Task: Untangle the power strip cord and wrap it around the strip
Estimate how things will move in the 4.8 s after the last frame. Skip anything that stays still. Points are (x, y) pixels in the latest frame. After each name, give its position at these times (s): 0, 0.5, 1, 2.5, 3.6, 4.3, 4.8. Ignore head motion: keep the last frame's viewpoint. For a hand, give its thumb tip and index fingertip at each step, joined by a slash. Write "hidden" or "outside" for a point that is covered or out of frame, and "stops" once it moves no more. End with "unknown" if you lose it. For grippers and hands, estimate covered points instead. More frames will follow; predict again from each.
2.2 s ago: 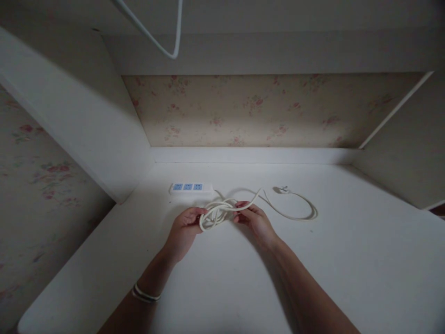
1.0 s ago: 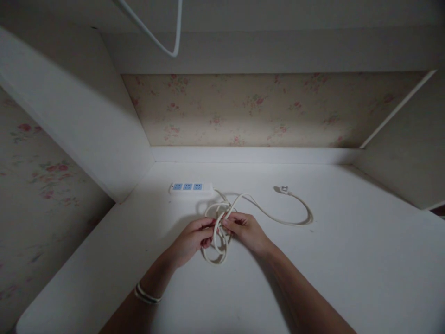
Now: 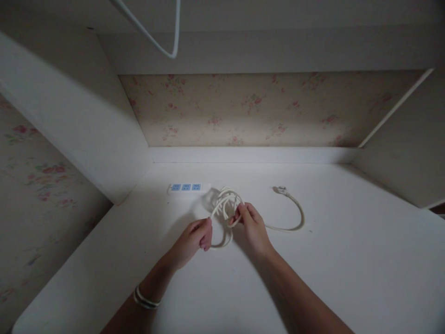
left hand: (211, 219)/(204, 239) (196, 212)/(212, 213) (191, 209)/(205, 206) (220, 226)/(221, 215) (218, 231)/(208, 244) (221, 237)/(204, 247) (196, 226)/(204, 232)
right hand: (239, 204)/(236, 216) (243, 200)/(240, 205) (244, 202)/(238, 206) (240, 203)/(235, 208) (249, 200)/(242, 207) (248, 199)/(243, 200) (250, 201)/(247, 198)

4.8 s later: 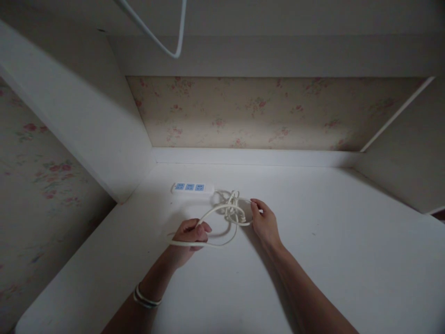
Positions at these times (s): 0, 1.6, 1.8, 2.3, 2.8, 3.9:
left hand: (202, 227)/(208, 233) (227, 244)/(229, 242) (226, 261)/(232, 249) (211, 226)/(217, 228) (214, 235)/(220, 247) (202, 213)/(206, 209)
right hand: (253, 203)/(250, 200) (276, 199)/(274, 194) (282, 196)/(281, 193) (277, 199)/(278, 197) (273, 199)/(272, 197) (266, 197)/(264, 200)

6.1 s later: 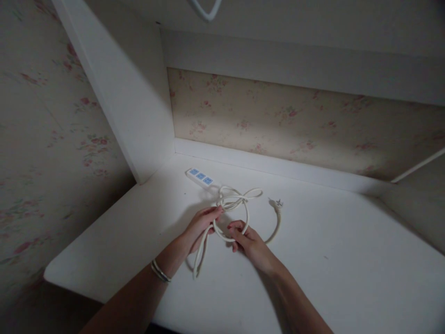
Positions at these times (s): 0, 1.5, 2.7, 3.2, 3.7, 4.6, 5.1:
left hand: (223, 211)/(222, 218) (222, 219)/(222, 222) (223, 227)/(226, 226) (222, 225)/(226, 227) (221, 228)/(221, 227) (220, 224)/(222, 221) (220, 226)/(223, 222)
right hand: (231, 228)/(229, 231) (269, 208)/(268, 224) (250, 217)/(244, 229) (273, 207)/(268, 214) (286, 205)/(280, 212) (287, 215)/(286, 203) (251, 221)/(258, 224)

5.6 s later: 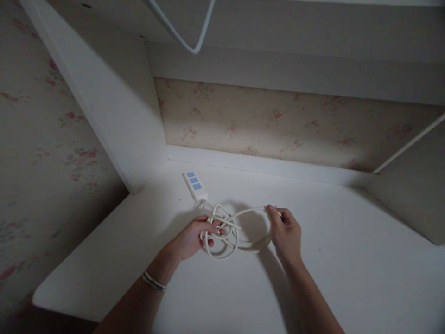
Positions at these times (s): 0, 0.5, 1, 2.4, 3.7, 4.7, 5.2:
left hand: (218, 232)/(221, 227) (220, 222)/(221, 222) (221, 222)/(223, 223) (231, 238)/(231, 238) (229, 236)/(226, 236) (213, 211)/(213, 209) (188, 202)/(202, 200)
right hand: (270, 206)/(269, 215) (316, 206)/(309, 218) (270, 216)/(265, 201) (311, 207)/(310, 204) (266, 209)/(262, 210) (370, 213)/(375, 211) unknown

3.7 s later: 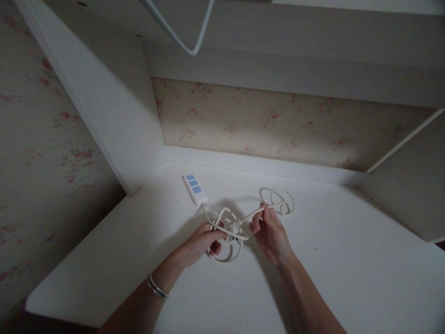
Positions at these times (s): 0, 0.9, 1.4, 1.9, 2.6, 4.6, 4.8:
left hand: (229, 236)/(225, 236) (212, 211)/(212, 209) (187, 203)/(201, 200) (191, 211)/(185, 231) (180, 229)/(178, 249) (206, 258)/(208, 281) (228, 258)/(224, 284)
right hand: (265, 208)/(261, 210) (365, 212)/(369, 209) unknown

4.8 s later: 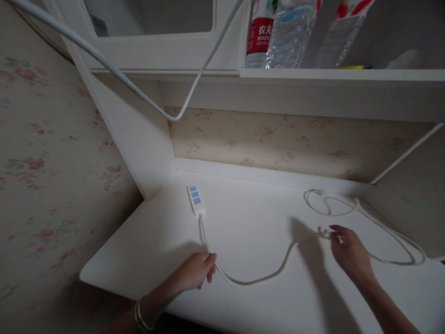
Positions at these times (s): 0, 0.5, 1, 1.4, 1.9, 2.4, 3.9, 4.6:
white power strip with cord: (196, 199) (198, 201) (206, 216) (213, 220) (204, 239) (214, 292) (207, 290) (210, 295)
left hand: (218, 255)/(214, 275) (223, 249)/(221, 259) (201, 230)/(209, 212) (214, 232)/(218, 213) (207, 252)/(213, 234) (218, 310)/(228, 279) (215, 304)/(229, 280) (209, 310)/(228, 281)
right hand: (331, 236)/(328, 229) (226, 252)/(225, 253) (258, 263)/(256, 269) (272, 265)/(266, 259) (263, 279)/(267, 285) (227, 272)/(232, 268) (215, 270)/(232, 274) (227, 236)/(225, 260)

